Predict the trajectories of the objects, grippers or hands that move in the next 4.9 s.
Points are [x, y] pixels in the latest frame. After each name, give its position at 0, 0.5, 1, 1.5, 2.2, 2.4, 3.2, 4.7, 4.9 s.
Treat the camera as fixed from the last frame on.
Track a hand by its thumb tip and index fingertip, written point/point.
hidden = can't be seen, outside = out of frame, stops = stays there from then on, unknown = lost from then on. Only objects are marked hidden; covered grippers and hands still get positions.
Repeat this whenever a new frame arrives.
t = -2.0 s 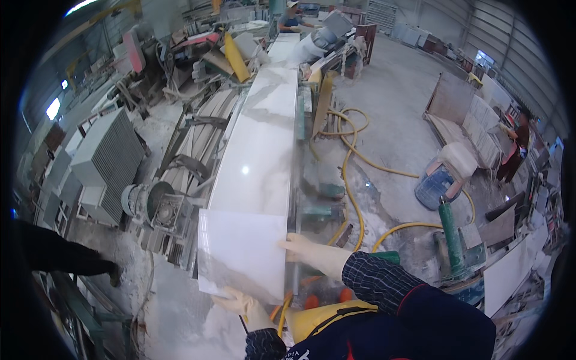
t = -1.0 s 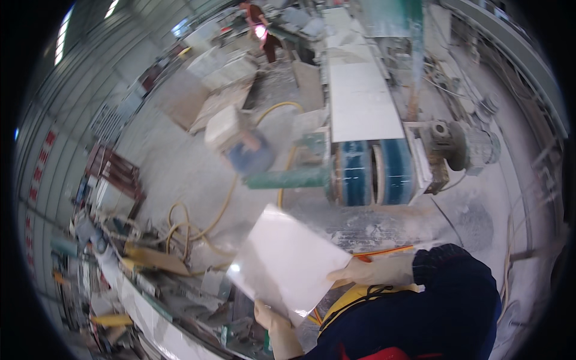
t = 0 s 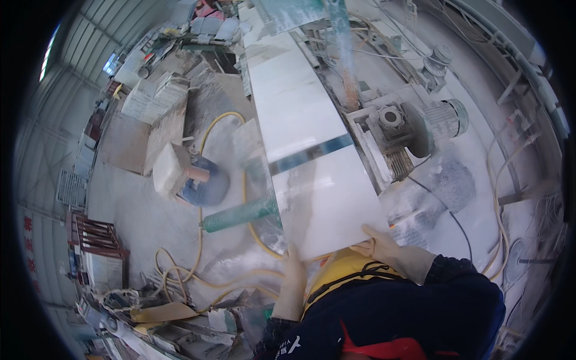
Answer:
white marble tile with a grey-brown patch: [326, 202] [314, 191] [314, 187] [313, 190] [298, 189] [298, 191] [277, 220] stops
left hand: [301, 246]/[296, 242] [287, 225]/[291, 223] [286, 220]/[293, 220] [292, 214]/[294, 211] outside outside outside outside outside
right hand: [365, 228]/[358, 224] [358, 210]/[351, 209] [356, 204]/[352, 202] [330, 221]/[324, 224] [329, 219]/[326, 219] [328, 216]/[325, 215] [326, 208]/[324, 204] [292, 260]/[291, 262] [293, 261]/[292, 263]

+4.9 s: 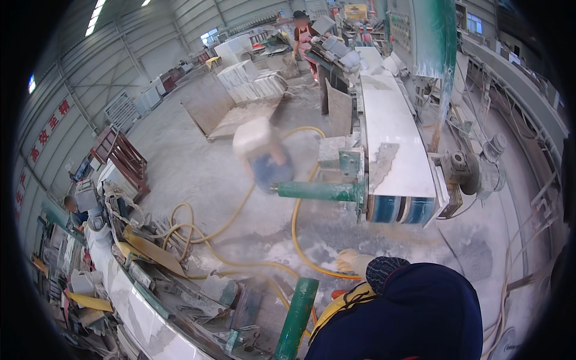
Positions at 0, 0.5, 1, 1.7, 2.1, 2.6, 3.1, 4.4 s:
right hand: [338, 255]/[335, 257] [343, 257]/[341, 260] [346, 256]/[345, 257] [289, 281]/[286, 277] stops

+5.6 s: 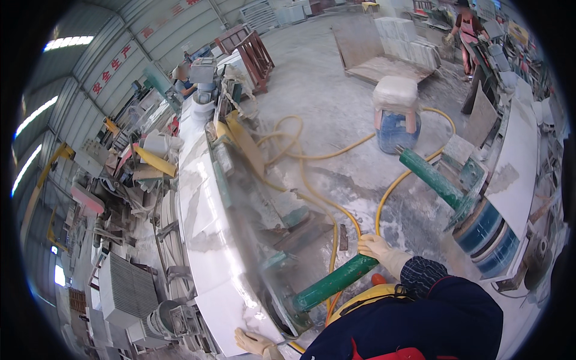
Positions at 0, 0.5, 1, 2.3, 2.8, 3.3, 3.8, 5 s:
white marble tile with thin veins along one edge: [236, 317] [229, 322] [218, 329] [442, 240] [509, 246] [512, 233] [512, 227] [513, 222]
left hand: [248, 333]/[239, 330] [252, 333]/[244, 330] [256, 336]/[246, 332] [363, 252]/[365, 252] [461, 227]/[458, 232] [455, 233]/[449, 234] [458, 226]/[454, 229] [460, 224]/[457, 226]
right hand: [363, 241]/[361, 237] [338, 246]/[337, 244] [254, 295]/[255, 292] [430, 281]/[424, 275] [478, 289]/[473, 281] [474, 277]/[471, 268] [483, 270]/[479, 263] [482, 268]/[475, 263]

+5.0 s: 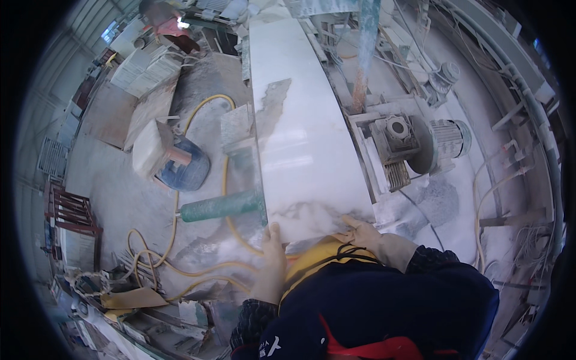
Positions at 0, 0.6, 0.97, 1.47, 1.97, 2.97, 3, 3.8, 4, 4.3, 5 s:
white marble tile with thin veins along one edge: [314, 187] [303, 204] [304, 196] [294, 181] [291, 198] [272, 217] stops
left hand: [274, 224]/[278, 221] [275, 216]/[281, 213] [276, 216]/[280, 211] [279, 213]/[281, 210] [281, 202]/[283, 199] outside outside outside outside outside outside
right hand: [343, 222]/[334, 220] [344, 213]/[337, 209] [342, 214]/[337, 208] [340, 219]/[337, 210] [348, 196]/[341, 192] [317, 203]/[310, 203] [314, 205]/[308, 204] [235, 312]/[237, 309] [230, 320]/[232, 319] [229, 320]/[231, 318] [241, 312]/[239, 310]

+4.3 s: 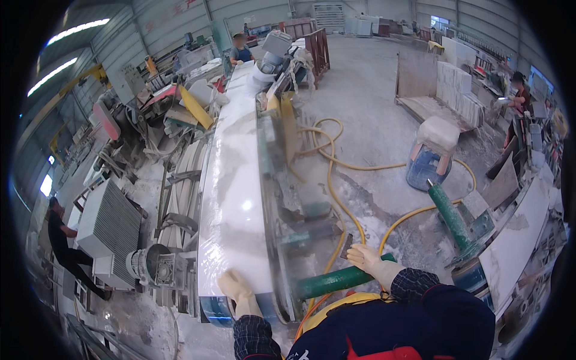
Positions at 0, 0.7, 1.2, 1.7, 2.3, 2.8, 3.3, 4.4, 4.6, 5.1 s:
white marble tile with a broad grey band: [234, 263] [234, 263] [234, 263] [234, 263] [234, 263] [234, 263] [234, 263] [234, 263] [234, 263] [236, 286]
left hand: [233, 272]/[232, 272] [234, 279]/[233, 275] [234, 282]/[230, 277] [235, 283]/[233, 280] [235, 287]/[231, 283] [235, 291]/[232, 287] [236, 293]/[233, 289] [236, 299]/[233, 294] [237, 301]/[233, 295] [240, 305]/[235, 298]
right hand: [356, 245]/[353, 246] [355, 254]/[352, 251] stops

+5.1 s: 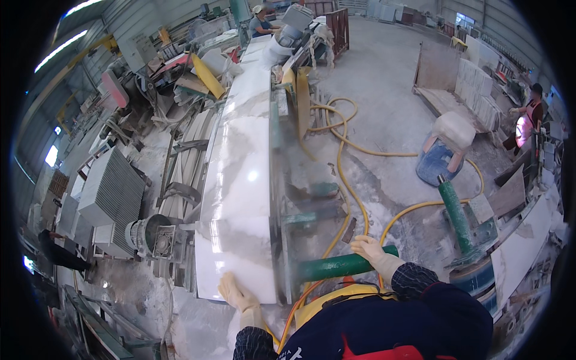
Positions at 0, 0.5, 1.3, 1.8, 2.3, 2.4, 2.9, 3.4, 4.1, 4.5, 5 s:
white marble tile with a broad grey band: [235, 265] [212, 272] [207, 283] [353, 309] [505, 273] [512, 281] [508, 300] [508, 291] [507, 286] stops
left hand: [237, 282]/[233, 275] [239, 285]/[233, 277] [235, 302]/[241, 297] [244, 297]/[249, 291] [411, 257]/[408, 256] [433, 260]/[427, 259] [462, 272]/[453, 273] [457, 271]/[452, 275] [461, 267]/[456, 270] stops
right hand: [358, 242]/[355, 238] [301, 243]/[297, 239] [258, 266]/[256, 262] [303, 290]/[297, 276] [432, 307]/[429, 299] [430, 322]/[429, 316] [445, 329]/[441, 321] [449, 320]/[447, 311] [459, 315]/[454, 306] [455, 316]/[451, 307] [445, 314]/[436, 309]

